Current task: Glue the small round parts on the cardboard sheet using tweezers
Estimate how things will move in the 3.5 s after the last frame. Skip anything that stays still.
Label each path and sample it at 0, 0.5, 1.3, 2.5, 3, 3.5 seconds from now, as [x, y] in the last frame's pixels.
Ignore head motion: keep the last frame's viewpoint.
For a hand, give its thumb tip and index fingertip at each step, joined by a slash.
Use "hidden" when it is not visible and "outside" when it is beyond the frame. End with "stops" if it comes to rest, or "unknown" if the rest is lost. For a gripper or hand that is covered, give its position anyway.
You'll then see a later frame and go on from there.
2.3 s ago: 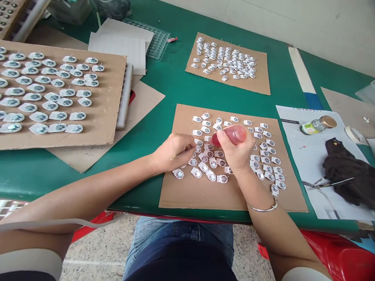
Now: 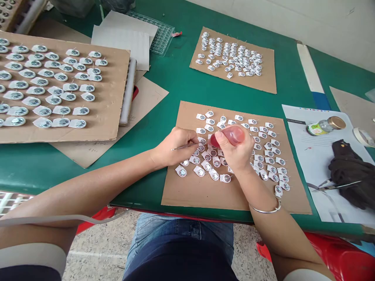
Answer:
red glue squeeze bottle: [229, 137] [227, 137] [227, 138] [301, 116] [286, 113] [301, 119]
metal tweezers with yellow end: [186, 146] [184, 144] [183, 140] [165, 111] stops
left hand: [195, 146]/[199, 148] [195, 145]/[197, 148] [195, 143]/[197, 145] [187, 111]/[184, 109] unknown
right hand: [217, 133]/[226, 131] [215, 134]/[224, 132] [215, 134]/[222, 133] [337, 105]/[296, 112] [312, 99]/[283, 103] [341, 106]/[290, 115]

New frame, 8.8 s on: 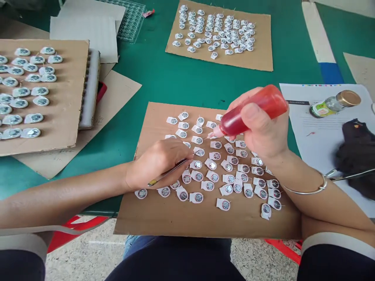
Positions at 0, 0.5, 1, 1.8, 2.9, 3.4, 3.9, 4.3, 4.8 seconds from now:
red glue squeeze bottle: [252, 112] [242, 122] [239, 127] [221, 136] [220, 135] [221, 134] [223, 135] [226, 137] [228, 141]
metal tweezers with yellow end: hidden [175, 171] [177, 172] [185, 197] [185, 197] [185, 197] [184, 196] [178, 177] [177, 174]
right hand: [243, 107]/[235, 110] [228, 121]/[231, 121] [223, 130]/[228, 126] [203, 143]/[210, 136] [203, 140]/[211, 135] [203, 138]/[212, 133] [204, 139]/[213, 134] [206, 144]/[215, 135] [207, 149]/[216, 139]

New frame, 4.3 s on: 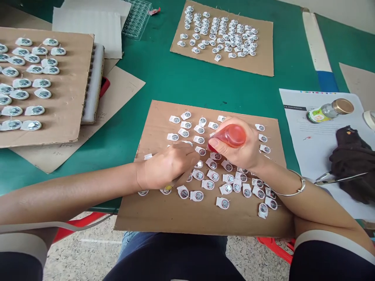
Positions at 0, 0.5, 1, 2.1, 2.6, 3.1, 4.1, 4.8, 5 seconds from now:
red glue squeeze bottle: [229, 137] [231, 141] [230, 142] [229, 144] [228, 144] [229, 141] [245, 105] [222, 121] [220, 122]
metal tweezers with yellow end: [180, 175] [180, 172] [178, 170] [179, 168] [179, 167] [178, 166] [181, 157] [189, 180] [189, 180]
left hand: [190, 164]/[187, 172] [192, 163]/[191, 171] [193, 163]/[194, 169] [194, 162]/[192, 168] [195, 162]/[194, 168] [195, 162]/[195, 167] [192, 147]/[193, 153] [196, 157]/[193, 163] [196, 157]/[192, 163]
right hand: [209, 143]/[218, 135] [210, 148]/[220, 138] [210, 149]/[219, 140] [209, 150]/[218, 141] [208, 150]/[216, 141] [212, 144]/[220, 136] [234, 99]/[234, 107] [203, 127]/[212, 122] [203, 127]/[211, 122]

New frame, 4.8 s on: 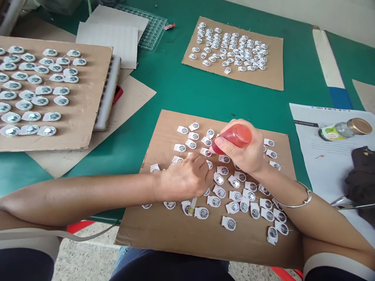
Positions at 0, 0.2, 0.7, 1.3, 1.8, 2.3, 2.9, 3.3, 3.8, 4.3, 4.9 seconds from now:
red glue squeeze bottle: [234, 138] [232, 139] [232, 137] [233, 137] [234, 137] [237, 143] [237, 147] stops
metal tweezers with yellow end: [196, 195] [196, 196] [196, 194] [196, 194] [196, 193] [195, 189] [194, 187] [193, 188] [192, 180] [190, 173] [189, 169]
left hand: [204, 171]/[200, 177] [204, 171]/[200, 177] [203, 171]/[199, 177] [204, 170]/[199, 176] [204, 171]/[201, 174] [203, 168]/[201, 173] [202, 168]/[199, 176] [203, 169]/[199, 176] [198, 166]/[197, 172] [197, 164]/[199, 169] [200, 162]/[199, 169]
right hand: [214, 142]/[223, 137] [214, 142]/[222, 137] [214, 139]/[223, 135] [216, 138]/[224, 135] [217, 138]/[226, 133] [216, 145]/[227, 139] [215, 152]/[227, 144] stops

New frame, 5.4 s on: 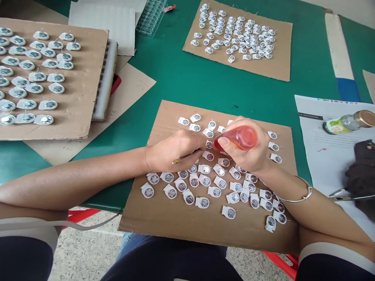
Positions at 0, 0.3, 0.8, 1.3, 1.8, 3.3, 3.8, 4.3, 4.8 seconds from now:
red glue squeeze bottle: [239, 139] [240, 136] [321, 91] [308, 115] [279, 125] [258, 132] [260, 130] [260, 133] [257, 137]
metal tweezers with yellow end: [188, 156] [188, 153] [204, 153] [211, 170] [213, 185] [214, 191] [214, 190] [213, 186] [214, 179]
left hand: [201, 151]/[205, 158] [201, 150]/[204, 156] [221, 150]/[224, 155] [215, 160]/[220, 167] [221, 165]/[218, 172] [226, 169]/[220, 172] [224, 168]/[220, 172] [223, 166]/[220, 171] [222, 163]/[219, 171]
right hand: [218, 142]/[228, 134] [219, 138]/[230, 133] [327, 71]/[291, 100] [273, 116]/[276, 102] [257, 124]/[265, 123] [237, 134]/[248, 132] [239, 131]/[252, 130] [238, 136]/[252, 132] [237, 140]/[249, 134]

